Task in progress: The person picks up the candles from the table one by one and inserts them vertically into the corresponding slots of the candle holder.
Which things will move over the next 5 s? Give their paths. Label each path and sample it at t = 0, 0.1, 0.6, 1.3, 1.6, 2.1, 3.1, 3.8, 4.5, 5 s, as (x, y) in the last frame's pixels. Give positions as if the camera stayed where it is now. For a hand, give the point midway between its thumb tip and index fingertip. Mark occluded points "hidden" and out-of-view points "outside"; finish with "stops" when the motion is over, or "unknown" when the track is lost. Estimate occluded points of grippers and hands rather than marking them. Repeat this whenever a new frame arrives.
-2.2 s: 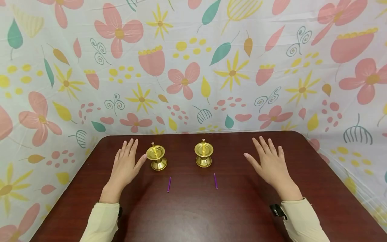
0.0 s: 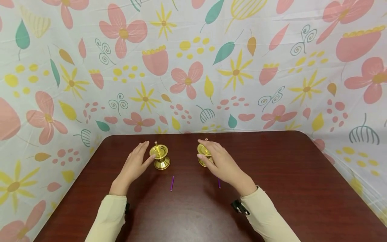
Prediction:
thin purple candle: (172, 183) (172, 183) (172, 183) (172, 183) (172, 183) (172, 183) (172, 186) (173, 178) (174, 173) (175, 169)
right hand: (205, 149) (202, 150) (193, 153) (185, 156) (181, 159) (177, 172) (178, 180) (180, 179) (182, 174) (185, 173)

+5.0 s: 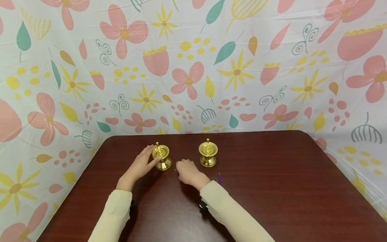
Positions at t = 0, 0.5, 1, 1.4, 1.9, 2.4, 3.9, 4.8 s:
thin purple candle: (177, 170) (175, 160) (172, 153) (167, 146) (160, 139) (157, 136) stops
right hand: (186, 173) (182, 162) (178, 154) (174, 148) (166, 139) (163, 136) (161, 137) (167, 145)

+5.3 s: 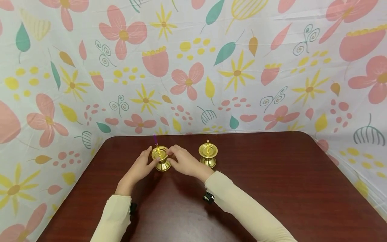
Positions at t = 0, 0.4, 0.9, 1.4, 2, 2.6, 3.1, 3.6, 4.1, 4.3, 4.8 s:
left hand: (161, 153) (160, 163) (168, 171) (182, 164) (194, 155) (206, 147) (212, 148) stops
right hand: (173, 158) (181, 163) (190, 166) (198, 168) (213, 166) (230, 162) (233, 164) (229, 167) (226, 177) (226, 180) (228, 180)

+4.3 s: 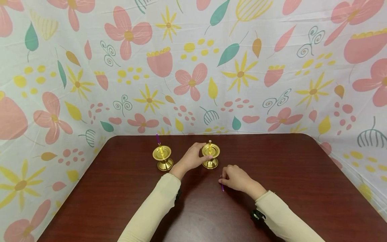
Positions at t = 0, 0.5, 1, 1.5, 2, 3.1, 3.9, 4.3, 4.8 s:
thin purple candle: (222, 184) (225, 183) (222, 179) (222, 175) (221, 168) (218, 138) (211, 134) (210, 136) (209, 137)
right hand: (228, 181) (229, 181) (230, 179) (229, 174) (229, 169) (225, 139) (218, 134) stops

